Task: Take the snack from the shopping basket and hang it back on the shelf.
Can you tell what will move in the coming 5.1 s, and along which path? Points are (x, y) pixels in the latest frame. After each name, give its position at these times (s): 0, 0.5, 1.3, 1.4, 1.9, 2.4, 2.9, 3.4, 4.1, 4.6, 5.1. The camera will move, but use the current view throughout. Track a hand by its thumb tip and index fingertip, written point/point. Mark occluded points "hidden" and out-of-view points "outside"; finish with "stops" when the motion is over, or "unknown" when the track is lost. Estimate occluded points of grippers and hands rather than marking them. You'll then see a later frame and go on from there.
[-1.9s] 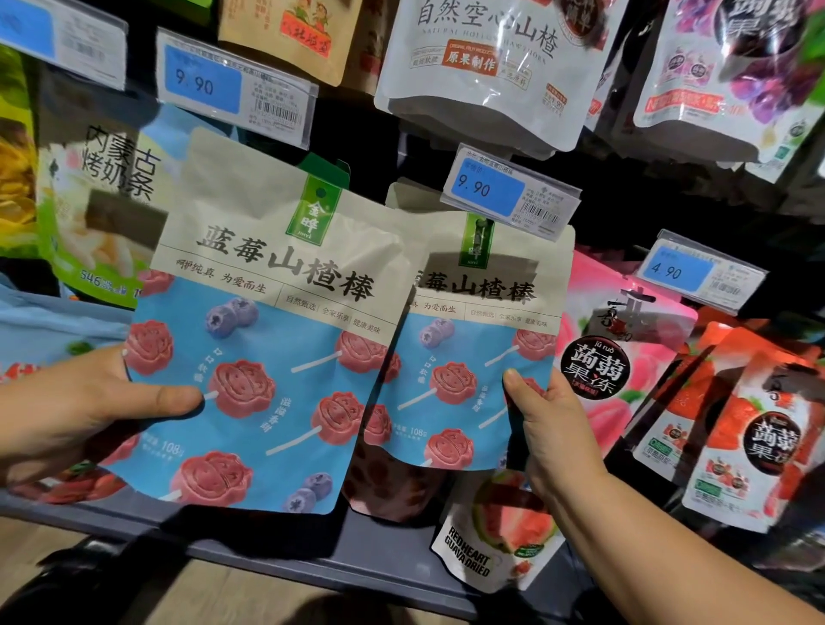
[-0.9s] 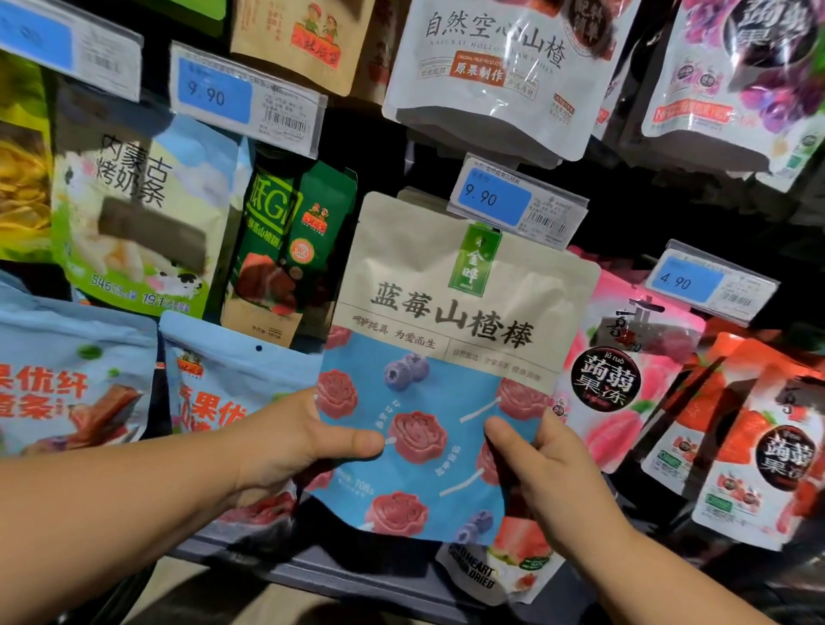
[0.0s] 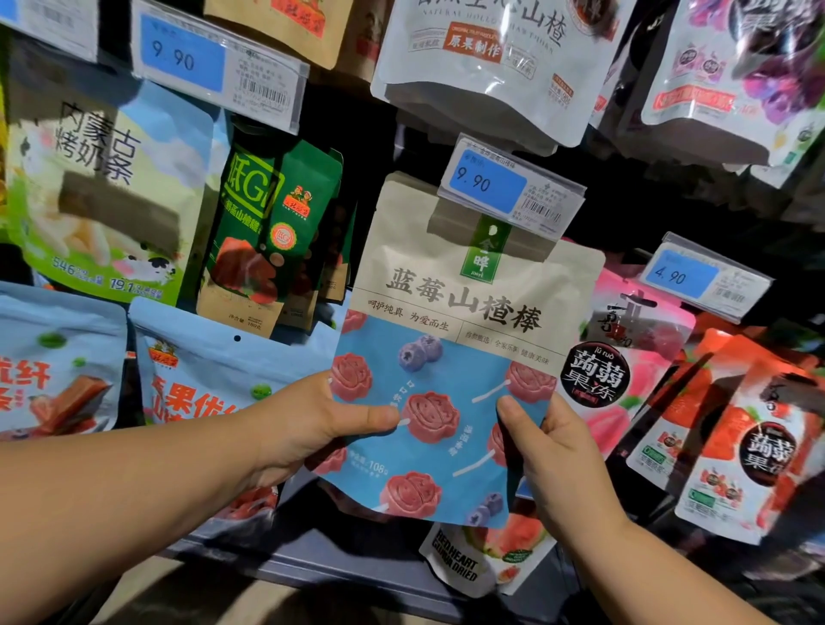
blue and cream hawthorn lollipop pouch: (458, 354) (457, 350) (441, 338) (438, 336) (439, 322) (433, 325) (427, 317) hidden hidden hidden hidden
left hand: (414, 426)/(421, 389) (400, 411)/(419, 384) (414, 364)/(377, 348) (415, 347)/(364, 335) (423, 322)/(371, 313) (422, 328)/(373, 267) (693, 546)/(665, 505) outside outside outside outside
right hand: (498, 401)/(488, 380) (509, 390)/(489, 364) (479, 374)/(473, 373) (478, 372)/(475, 370) (475, 351)/(471, 351) (518, 364)/(531, 347) (772, 498)/(774, 512) outside outside outside outside

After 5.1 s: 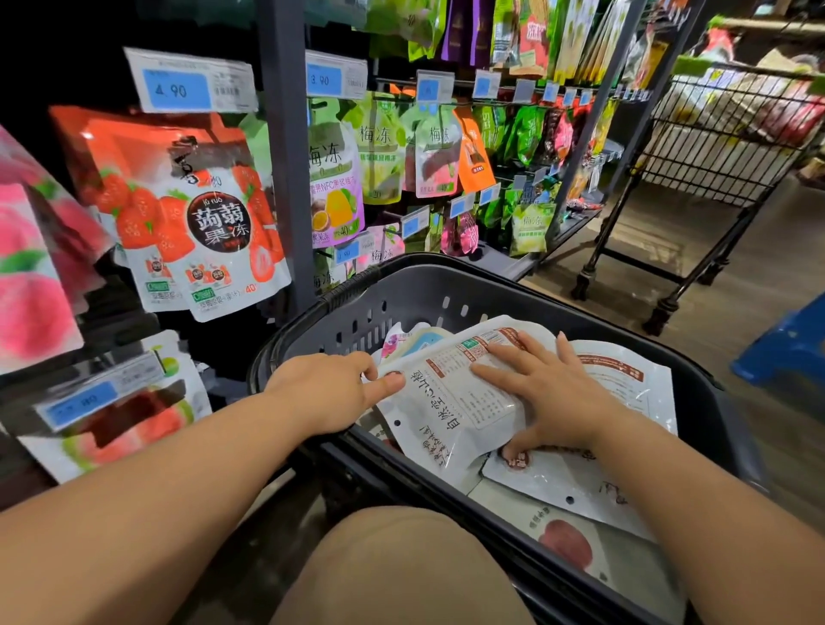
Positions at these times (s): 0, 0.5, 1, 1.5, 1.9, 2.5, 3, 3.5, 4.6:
white hollow hawthorn pouch: (454, 399) (470, 370) (550, 283) (477, 323) (464, 313) (434, 301) (399, 278) (379, 264) (378, 268)
white hollow hawthorn pouch: (593, 445) (593, 445) (593, 445) (593, 445) (593, 445) (593, 445) (599, 440) (583, 350) (530, 323)
left hand: (404, 375)/(373, 381) (400, 370)/(371, 383) (402, 377)/(371, 380) (417, 385)/(386, 381) (443, 405)/(437, 364) (416, 370)/(403, 348) (398, 350)/(374, 328) (389, 341)/(365, 319) (388, 340)/(363, 322)
right hand: (497, 448)/(471, 359) (522, 379)/(506, 356) (588, 287)/(582, 299) (519, 315)/(504, 320) (518, 314)/(493, 313) (585, 332)/(599, 319) (580, 359)/(629, 373) (631, 332)/(635, 354) (546, 338)/(528, 332)

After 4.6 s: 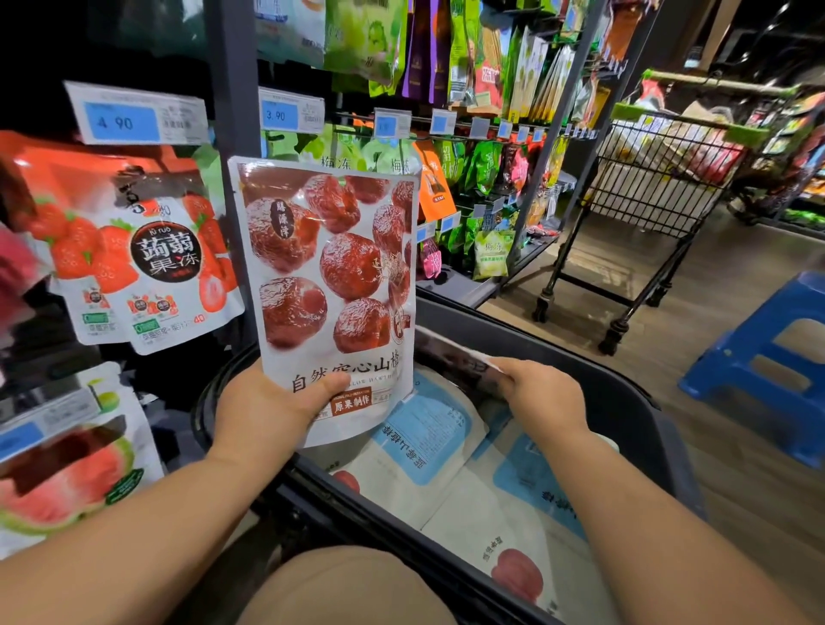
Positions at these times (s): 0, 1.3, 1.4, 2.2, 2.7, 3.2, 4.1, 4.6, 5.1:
white hollow hawthorn pouch: (330, 299) outside outside hidden hidden hidden hidden hidden hidden
left hand: (340, 371)/(316, 353) outside outside unknown
right hand: (499, 364)/(482, 358) (378, 175)/(344, 209) (294, 135)/(274, 192) outside unknown

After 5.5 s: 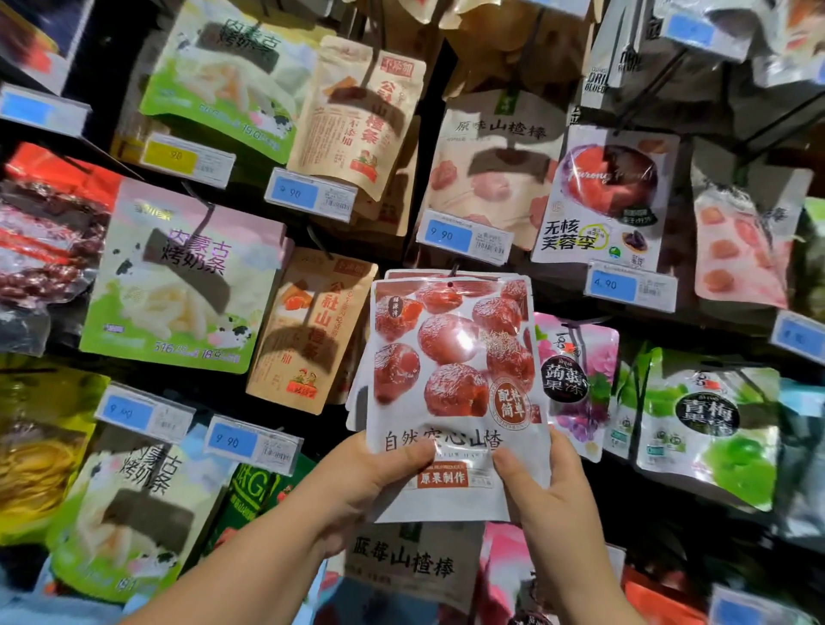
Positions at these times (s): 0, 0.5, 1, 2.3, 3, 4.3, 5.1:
white hollow hawthorn pouch: (454, 397) (456, 377) (458, 372) (434, 363) (438, 362) hidden hidden
left hand: (435, 458)/(438, 444) (439, 452)/(437, 433) (442, 430)/(441, 414) (424, 405)/(394, 350) (415, 416)/(388, 377) outside outside
right hand: (489, 437)/(510, 408) (497, 424)/(515, 393) (500, 409)/(538, 373) (448, 407)/(476, 368) (463, 432)/(487, 389) outside unknown

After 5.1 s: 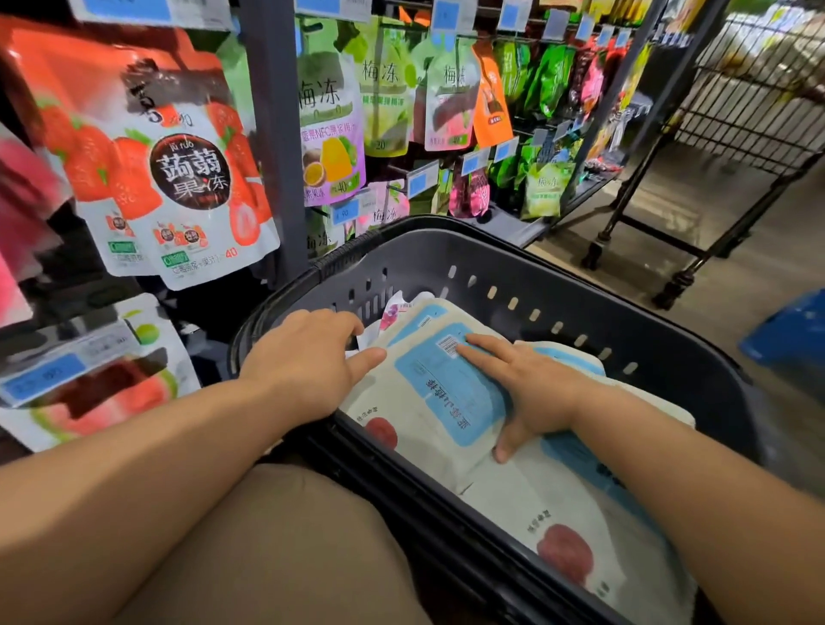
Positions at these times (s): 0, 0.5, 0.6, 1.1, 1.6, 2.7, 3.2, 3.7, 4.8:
blue and cream hawthorn lollipop pouch: (425, 399) (439, 360) (438, 359) (436, 355) (436, 333) (415, 260) (385, 258) (362, 238) (334, 223)
blue and cream hawthorn lollipop pouch: (574, 496) (574, 496) (574, 496) (574, 496) (574, 496) (574, 496) (574, 496) (556, 440) (472, 369)
left hand: (385, 341)/(364, 324) (387, 342)/(364, 326) (387, 342)/(364, 326) (387, 336)/(366, 315) (383, 331)/(362, 322) (410, 364)/(402, 324) (355, 307)/(348, 336) (338, 292)/(337, 315) (312, 285)/(311, 290)
right hand: (494, 457)/(453, 343) (482, 403)/(485, 316) (482, 404)/(486, 316) (468, 383)/(455, 362) (476, 339)/(466, 339) (484, 264)/(450, 269) (555, 366)/(567, 354) (572, 330)/(580, 341) (496, 456)/(459, 359)

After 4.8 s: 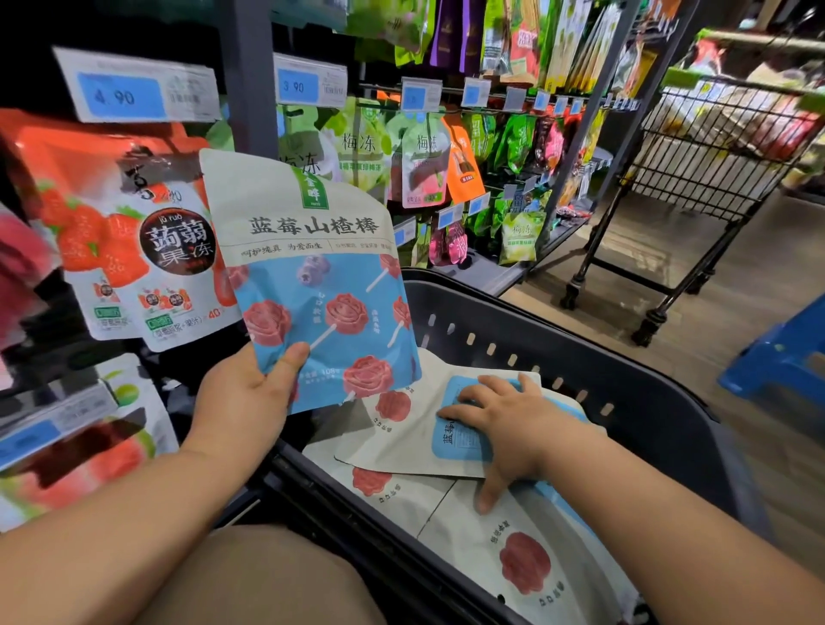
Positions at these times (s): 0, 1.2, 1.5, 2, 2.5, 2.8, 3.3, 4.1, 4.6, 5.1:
blue and cream hawthorn lollipop pouch: (313, 281) (287, 266) (289, 267) (298, 273) (323, 284) (322, 283) (221, 273) outside hidden hidden
blue and cream hawthorn lollipop pouch: (445, 419) (457, 361) (483, 356) (510, 293) (452, 349) (448, 342) (440, 274) outside hidden hidden
left hand: (291, 341)/(290, 346) (279, 328)/(281, 336) (279, 328)/(283, 335) (282, 334)/(280, 332) (294, 340)/(295, 344) (294, 340)/(296, 342) (185, 346)/(189, 381) outside unknown
right hand: (478, 506)/(439, 406) (500, 376)/(477, 348) (515, 368)/(518, 361) (578, 308)/(579, 321) (510, 355)/(507, 359) (514, 346)/(509, 354) (544, 284)/(537, 288) (175, 270)/(154, 270) outside outside

